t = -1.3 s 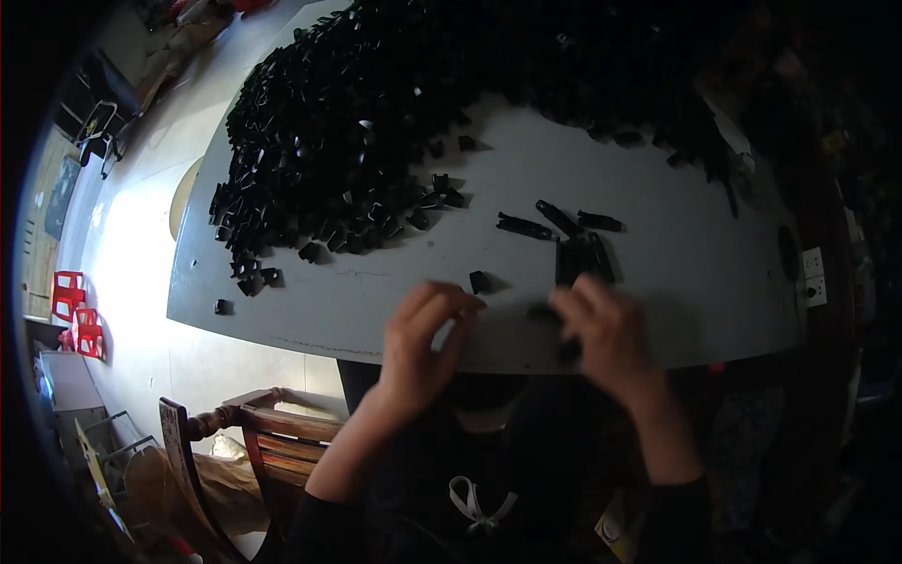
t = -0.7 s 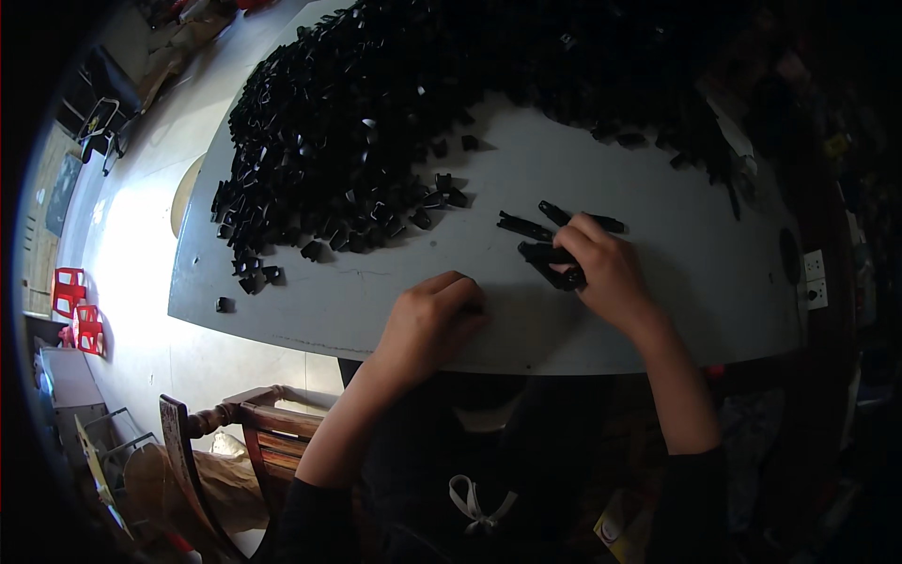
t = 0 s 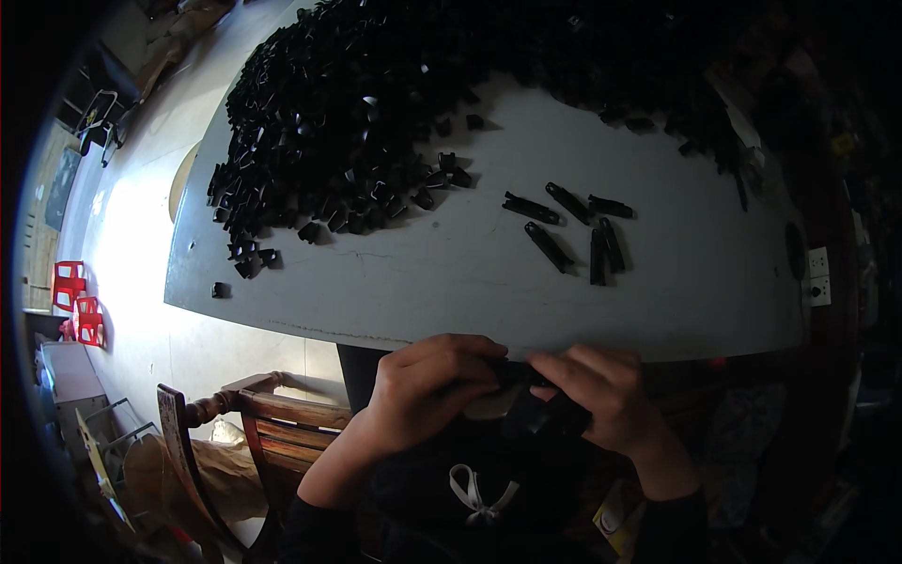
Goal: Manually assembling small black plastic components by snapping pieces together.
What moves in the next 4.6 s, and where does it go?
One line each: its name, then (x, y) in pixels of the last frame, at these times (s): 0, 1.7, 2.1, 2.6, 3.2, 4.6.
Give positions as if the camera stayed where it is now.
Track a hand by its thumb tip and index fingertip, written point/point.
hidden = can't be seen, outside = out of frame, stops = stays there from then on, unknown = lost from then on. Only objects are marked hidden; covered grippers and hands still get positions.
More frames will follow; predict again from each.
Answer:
long black plastic piece: (531, 210) (531, 210) (531, 210) (531, 210) (535, 298) hidden
long black plastic piece: (550, 247) (522, 359) hidden hidden hidden hidden
left hand: (486, 384)/(486, 376) (480, 369)/(481, 357) (492, 403)/(516, 400) (445, 218)/(447, 203) (464, 325)/(465, 314) (470, 388)/(505, 381)
right hand: (536, 391)/(534, 359) (547, 377)/(542, 339) (507, 419)/(495, 397) (518, 270)/(528, 243) (545, 326)/(544, 287) (512, 402)/(502, 395)

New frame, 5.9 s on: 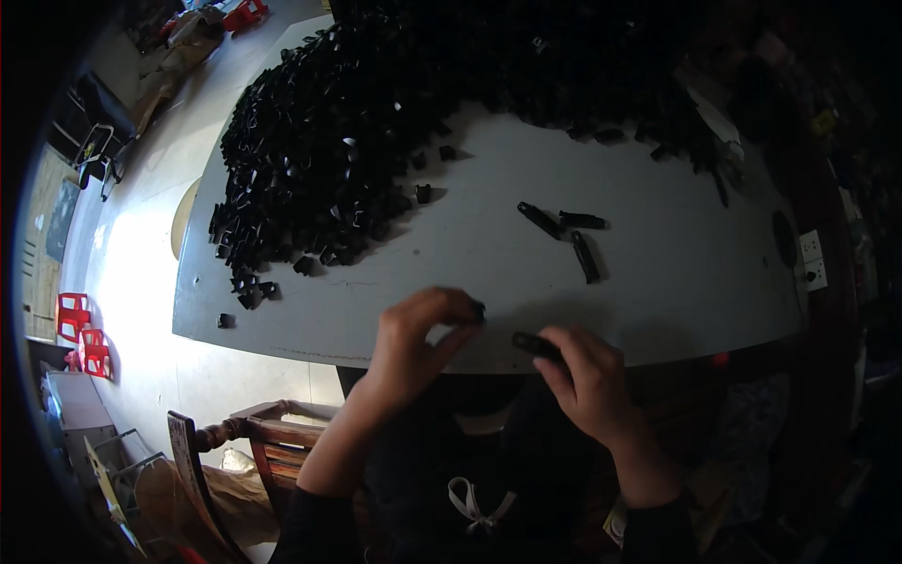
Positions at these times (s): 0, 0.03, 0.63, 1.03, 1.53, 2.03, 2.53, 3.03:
long black plastic piece: (585, 257) (585, 257) (585, 257) (585, 257) (574, 273) (542, 340) (532, 374) (533, 378)
small black plastic cap: (421, 193) (421, 193) (421, 193) (421, 193) (451, 253) (492, 333) (494, 368) (498, 371)
left hand: (463, 315)/(457, 305) (470, 333)/(464, 323) (487, 412)/(505, 413) (489, 338)/(505, 330) (418, 211)/(432, 202) (492, 355)/(498, 318) (488, 382)/(500, 344) (494, 389)/(502, 350)
right hand: (539, 352)/(545, 327) (536, 361)/(543, 335) (489, 426)/(489, 401) (512, 379)/(506, 356) (584, 287)/(594, 275) (535, 361)/(544, 322) (527, 386)/(532, 355) (534, 393)/(537, 360)

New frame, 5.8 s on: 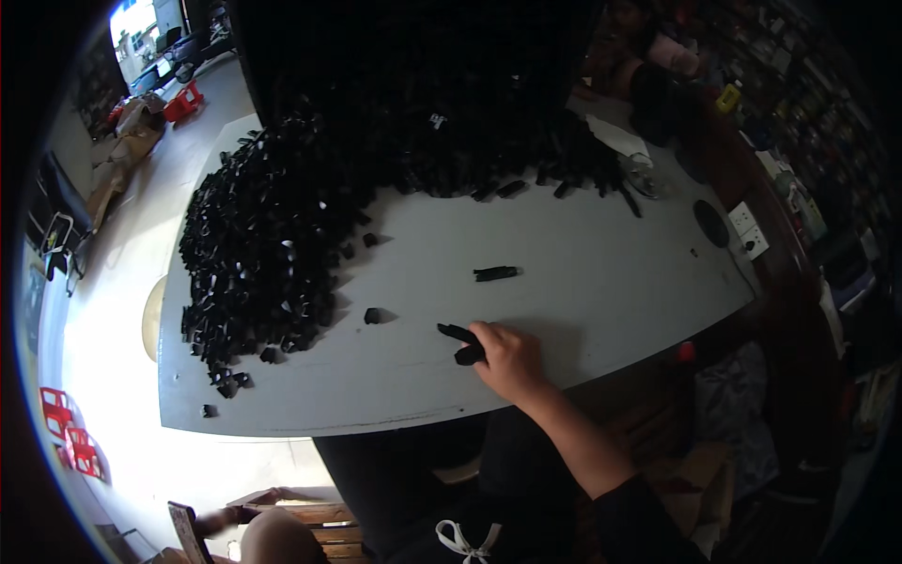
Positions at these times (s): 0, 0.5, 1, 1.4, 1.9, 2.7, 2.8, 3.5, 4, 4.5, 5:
long black plastic piece: (457, 333) (461, 336) (459, 352) (461, 367) (448, 399) hidden hidden hidden hidden hidden hidden
long black plastic piece: (495, 274) (495, 274) (495, 274) (495, 274) (495, 274) (495, 274) (495, 274) (469, 341) (453, 390) (457, 419) (454, 425)
small black plastic cap: (374, 316) (376, 316) (383, 330) (399, 357) (427, 401) hidden hidden hidden hidden hidden hidden
small black plastic cap: (371, 240) (371, 240) (371, 240) (371, 240) (371, 240) (371, 240) (371, 240) (416, 337) (420, 372) (425, 419) hidden
right hand: (471, 351)/(474, 331) (475, 350)/(478, 334) (464, 371)/(468, 350) (469, 381)/(474, 365) (478, 411)/(470, 383) (455, 424)/(440, 402) (476, 347)/(484, 333) (480, 371)/(468, 333) (457, 408)/(459, 379) (494, 428)/(480, 404) (496, 439)/(481, 411)

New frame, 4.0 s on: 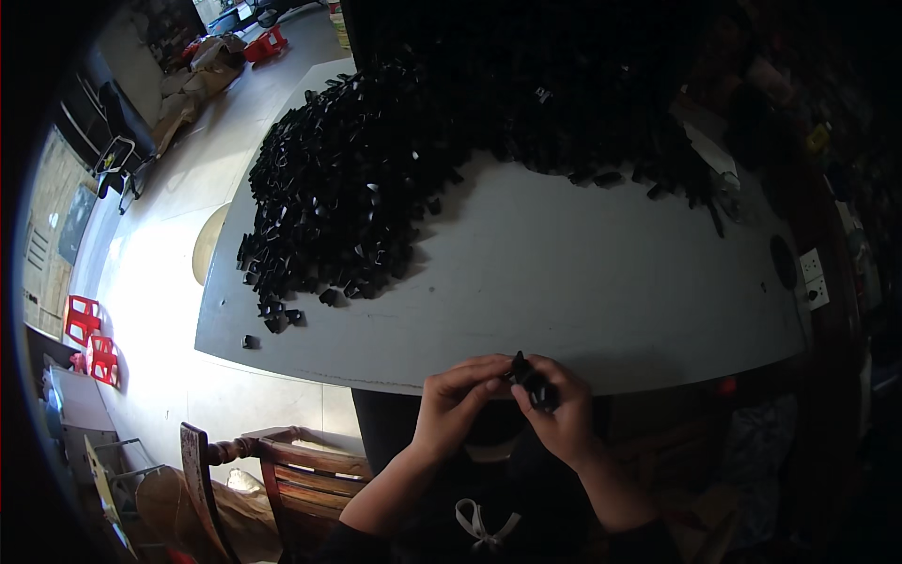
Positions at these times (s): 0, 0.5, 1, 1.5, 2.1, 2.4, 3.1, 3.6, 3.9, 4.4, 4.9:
long black plastic piece: (521, 368) (521, 399) (518, 404) hidden hidden hidden hidden hidden hidden hidden hidden
small black plastic cap: (489, 343) (488, 393) hidden hidden hidden hidden hidden hidden hidden hidden hidden
bunch of long black plastic pieces: hidden hidden hidden hidden hidden (551, 143) (525, 192) (534, 266) (543, 294) (545, 283) (545, 283)
bunch of small black plastic caps: hidden hidden hidden hidden hidden (378, 215) (414, 232) (441, 279) (443, 287) (434, 298) (434, 298)
left hand: (496, 384)/(510, 364) (491, 407)/(482, 361) (495, 421)/(489, 391) (470, 439)/(536, 440) (400, 245)/(377, 208) (417, 250)/(393, 202) (445, 277)/(433, 213) (487, 322)/(468, 261) (488, 309)/(464, 256) (416, 265)/(419, 255) (464, 374)/(467, 364)
right hand: (515, 387)/(525, 357) (549, 415)/(544, 388) (547, 428)/(541, 396) (501, 467)/(485, 455) (543, 293)/(543, 262) (555, 131)/(569, 107) (493, 175)/(511, 149) (496, 244)/(515, 215) (522, 265)/(538, 232) (545, 364)/(546, 341) (580, 361)/(583, 328)

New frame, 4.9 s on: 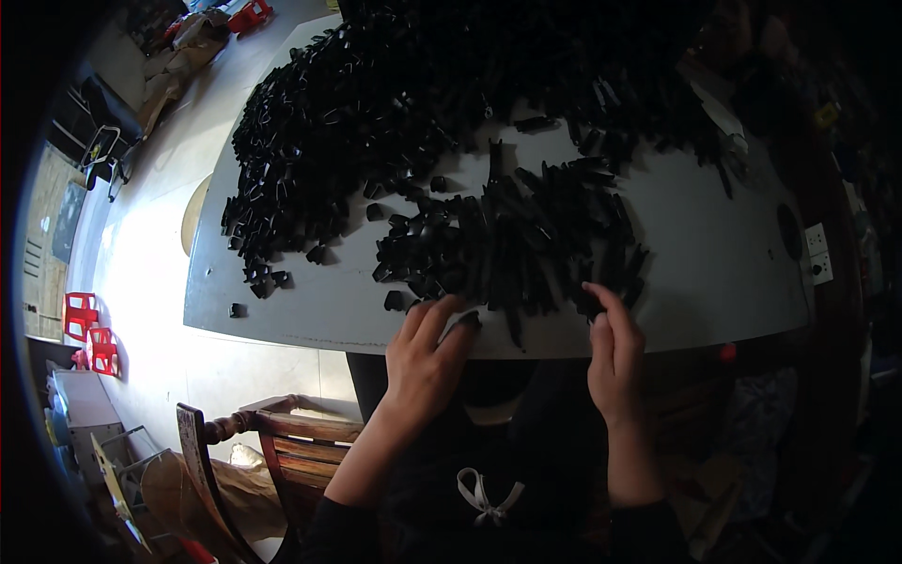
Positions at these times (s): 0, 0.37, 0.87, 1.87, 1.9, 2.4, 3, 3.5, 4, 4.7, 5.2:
small black plastic cap: hidden (419, 308) (419, 308) (422, 328) (424, 336) (465, 384) hidden hidden hidden hidden hidden
long black plastic piece: hidden (626, 298) (626, 298) (626, 298) (626, 298) (626, 298) (626, 298) (626, 298) (630, 301) (487, 384) (484, 400)
left hand: (464, 333)/(467, 322) (478, 394)/(479, 384) (463, 422)/(515, 438) (419, 344)/(416, 337) (422, 349)/(418, 342) (460, 397)/(454, 392) (448, 438)/(491, 424) (500, 467)/(529, 469) (393, 312)/(389, 299) (449, 389)/(447, 379) (466, 420)/(462, 417)
right hand: (588, 321)/(590, 285) (516, 402)/(523, 373) (482, 458)/(477, 435) (512, 297)/(497, 287) (514, 293)/(501, 280) (513, 377)/(500, 368) (491, 454)/(484, 426) (487, 481)/(479, 466) (618, 323)/(625, 309) (510, 400)/(512, 371) (509, 415)/(509, 389)

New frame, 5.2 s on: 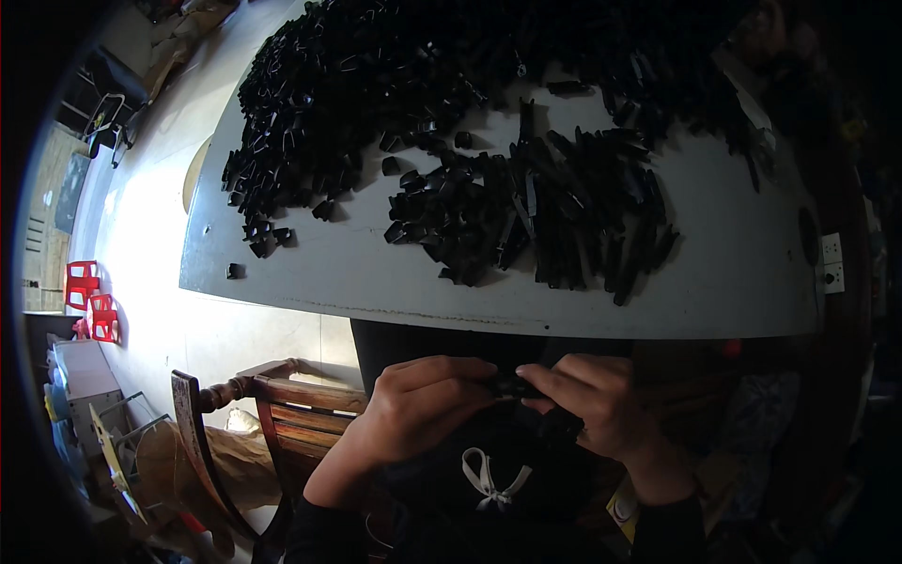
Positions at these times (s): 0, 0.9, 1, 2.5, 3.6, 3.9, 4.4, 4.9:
long black plastic piece: hidden hidden hidden (616, 276) (616, 276) (611, 276) (537, 364) hidden
left hand: (481, 400)/(478, 397) (478, 340)/(484, 311) (463, 312)/(472, 287) (501, 396)/(504, 362) (501, 351)/(496, 329) (472, 289)/(469, 281) (497, 380)/(497, 369) (492, 399)/(520, 393)
right hand: (526, 397)/(529, 368) (592, 348)/(583, 336) (619, 324)/(610, 310) (557, 403)/(553, 365) (492, 424)/(494, 385) (612, 309)/(605, 279) (535, 383)/(541, 352) (512, 421)/(504, 391)

